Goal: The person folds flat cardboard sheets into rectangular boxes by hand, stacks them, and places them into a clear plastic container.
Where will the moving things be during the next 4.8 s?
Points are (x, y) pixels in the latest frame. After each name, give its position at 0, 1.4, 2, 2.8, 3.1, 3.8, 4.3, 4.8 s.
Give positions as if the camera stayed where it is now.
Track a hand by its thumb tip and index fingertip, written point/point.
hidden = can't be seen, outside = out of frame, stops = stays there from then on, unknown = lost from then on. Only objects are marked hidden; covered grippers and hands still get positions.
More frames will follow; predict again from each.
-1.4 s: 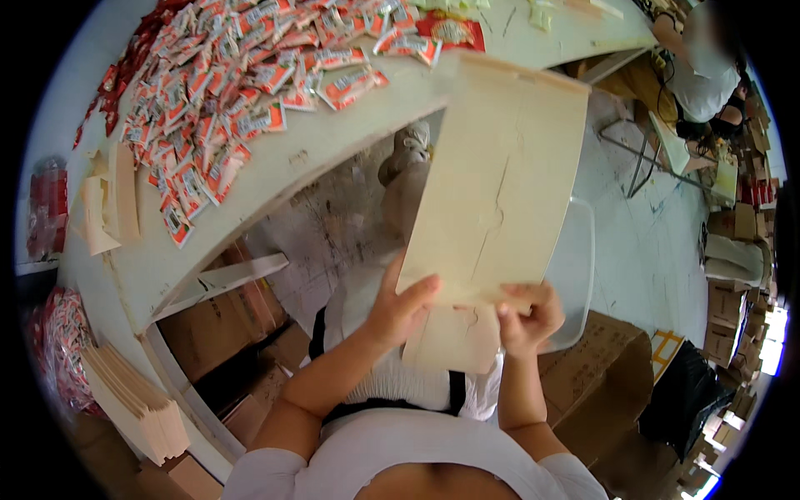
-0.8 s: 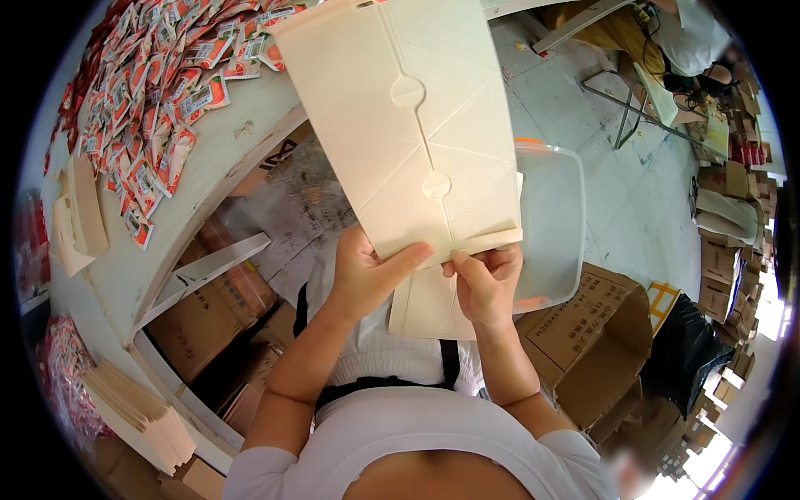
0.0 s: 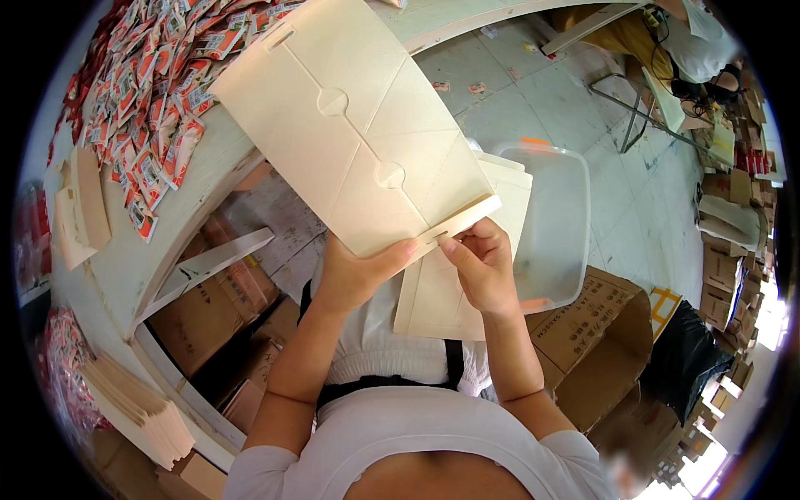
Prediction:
cream die-cut cardboard sheet: (356, 135) (340, 179) (321, 180) (409, 199) (430, 228) (446, 241) (459, 228) (455, 226)
left hand: (409, 239)/(397, 203) (406, 240)/(409, 225) (384, 235)/(391, 231) (398, 275)/(399, 239) (376, 222)/(398, 209) (416, 247)/(421, 223) (437, 263)/(432, 250) (430, 268)/(428, 234)
right hand: (444, 240)/(438, 220) (455, 220)/(451, 204) (445, 228)/(451, 202) (503, 213)/(491, 146) (424, 260)/(488, 167) (490, 235)/(499, 193) (418, 283)/(447, 221) (443, 283)/(448, 235)

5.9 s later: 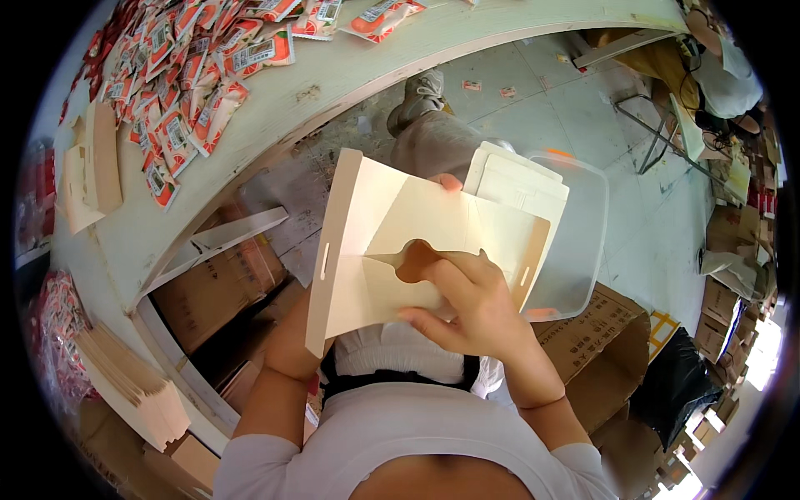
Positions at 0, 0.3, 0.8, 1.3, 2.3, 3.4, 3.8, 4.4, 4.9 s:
cream die-cut cardboard sheet: (419, 250) (427, 258) (413, 248) (428, 247) (416, 241) (436, 211) (435, 211) (418, 215) (406, 225)
left hand: (362, 188)/(449, 166) (357, 203)/(430, 171) (360, 207)/(420, 169) (365, 266)/(403, 208) (387, 229)/(395, 181) (449, 255)/(411, 162) (459, 274)/(406, 184) (376, 232)/(365, 164) (392, 221)/(377, 167)
right hand: (409, 312)/(417, 269) (394, 328)/(412, 253) (389, 325)/(401, 282) (399, 329)/(409, 294) (447, 296)/(438, 232) (469, 252)/(497, 218) (470, 260)/(474, 253) (484, 269)/(495, 237) (461, 262)/(472, 251)

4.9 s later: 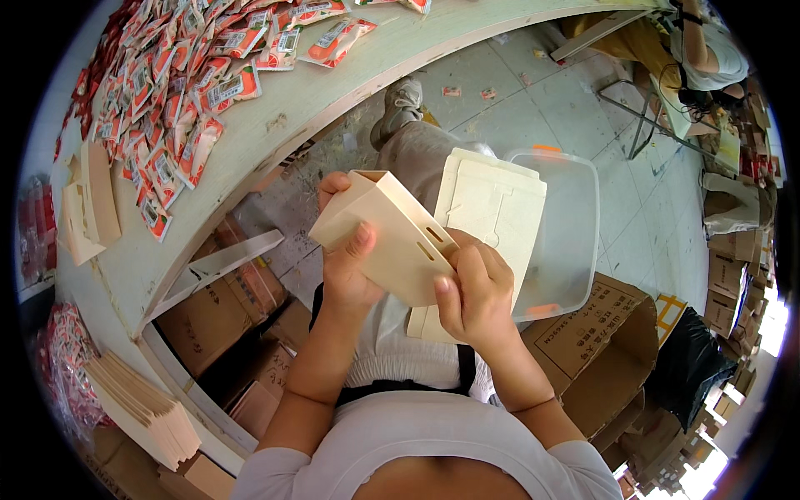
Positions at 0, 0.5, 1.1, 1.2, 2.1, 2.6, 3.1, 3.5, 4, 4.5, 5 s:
cream die-cut cardboard sheet: (388, 235) (420, 233) (326, 195) (136, 96) (79, 96) (79, 96) (79, 96) (79, 96) (79, 96) hidden hidden
cream die-cut cardboard sheet: hidden hidden hidden hidden (479, 249) (475, 250) (481, 252) (473, 247) (525, 244) (507, 181) (502, 185)
thin stack of cream cardboard sheets: (485, 231) (485, 231) (485, 231) (485, 231) (485, 231) (481, 258) (482, 254) (483, 253) (465, 261) stops
left hand: (366, 232)/(351, 182) (361, 224)/(354, 178) (198, 223)/(198, 206) (85, 170)/(68, 174) (82, 233)/(73, 233) (449, 286)/(425, 242) (433, 275)/(424, 243) (439, 277)/(422, 233) (436, 277)/(426, 225) (465, 239)/(449, 184) (468, 242)/(462, 206)
right hand: (441, 266)/(451, 254) (483, 235)/(473, 230) (496, 264)/(476, 189) (503, 271)/(483, 186) (507, 255)/(530, 229) (496, 273)/(518, 247) (490, 275)/(518, 247) (504, 270)/(521, 247) (559, 257)/(546, 244) (495, 353)/(489, 291) (504, 313)/(503, 281)

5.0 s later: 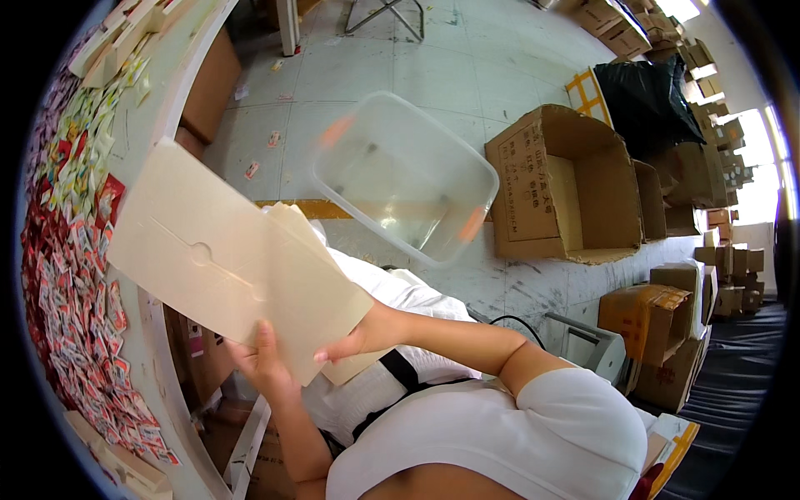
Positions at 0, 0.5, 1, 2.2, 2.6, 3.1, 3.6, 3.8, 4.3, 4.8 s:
cream die-cut cardboard sheet: (238, 269) (245, 247) (238, 278) (241, 315) (227, 332) (228, 323) (223, 329) (219, 338) (231, 355) (231, 339)
clear plastic container with orange handles: (404, 179) (404, 179) (404, 179) (409, 175) (416, 197) (421, 211) stops
large open brown cardboard box: (565, 187) (565, 187) (565, 187) (565, 187) (565, 187) (569, 189) (556, 156) (542, 145) (457, 106) (373, 65)
left hand: (261, 324)/(243, 304) (328, 317)/(316, 302) (331, 315)/(308, 291) (307, 342)/(282, 329) (291, 351)/(269, 339) (289, 345)/(265, 335) (288, 361)/(259, 352) (289, 370)/(259, 361) (294, 379)/(272, 373) (293, 367)/(277, 356)
right hand: (317, 346)/(303, 320) (330, 283)/(319, 265) (341, 292)/(327, 280) (440, 251)/(456, 245) (458, 275)/(466, 265) (552, 238)/(562, 236) (532, 163)/(534, 164) (499, 129)/(500, 131) (376, 96)/(378, 99) (292, 118)/(290, 101)

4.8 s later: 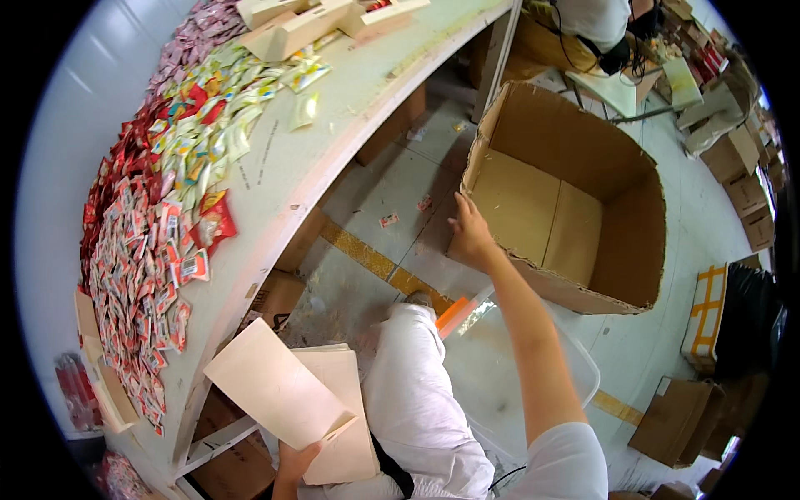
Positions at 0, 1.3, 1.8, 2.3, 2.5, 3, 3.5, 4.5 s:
cream die-cut cardboard sheet: (279, 385) (338, 467) (282, 476) (287, 480) (273, 448) (233, 421) (218, 424) (273, 416)
large open brown cardboard box: (556, 206) (473, 331) stops
left hand: (319, 443)/(311, 425) (298, 490)/(303, 472) (212, 451)/(219, 444) (216, 464)/(222, 456) (208, 490)/(223, 456) (301, 479)/(285, 455) (287, 473)/(274, 458) (307, 476)/(299, 446)
right hand: (455, 218)/(461, 198) (414, 454)/(416, 419) (362, 490)/(353, 458) (360, 455)/(358, 442) (385, 442)/(383, 430) (309, 466)/(304, 456) (302, 458)/(289, 443) (322, 448)/(314, 427)

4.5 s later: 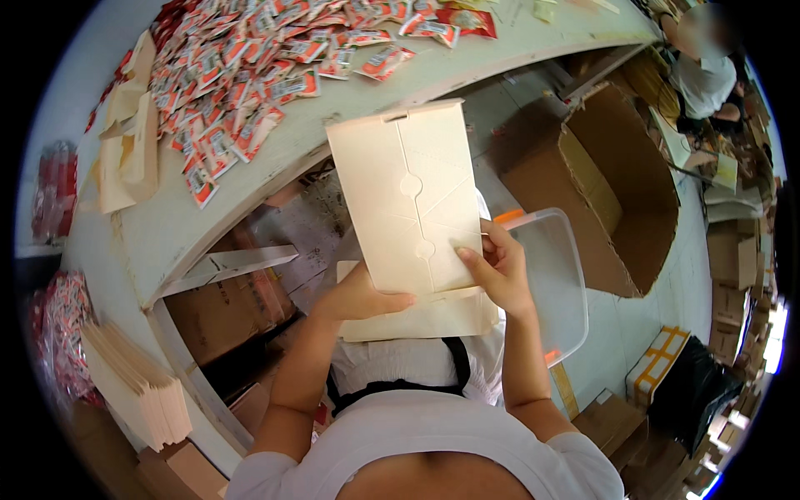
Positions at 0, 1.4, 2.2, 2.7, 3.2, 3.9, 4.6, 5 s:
cream die-cut cardboard sheet: (412, 206) (394, 276) (396, 259) (392, 305) (447, 266) (448, 271) (460, 275) (402, 302)
bunch of embossed cream cardboard sheets: (125, 385) (125, 385) (125, 385) (125, 385) (128, 389) (121, 365) (105, 360) (62, 326)
left hand: (410, 293)/(414, 254) (372, 284)/(371, 255) (349, 314)/(349, 266) (332, 327)/(337, 290) (110, 379)/(102, 388) (108, 371)/(117, 375) (85, 372)/(94, 363) (56, 368)/(55, 337)
right hand: (464, 251)/(460, 228) (433, 263)/(412, 228) (409, 250)/(432, 194) (409, 262)/(389, 221) (427, 247)/(421, 206) (433, 250)/(427, 220) (447, 258)/(442, 227) (424, 306)/(411, 264)

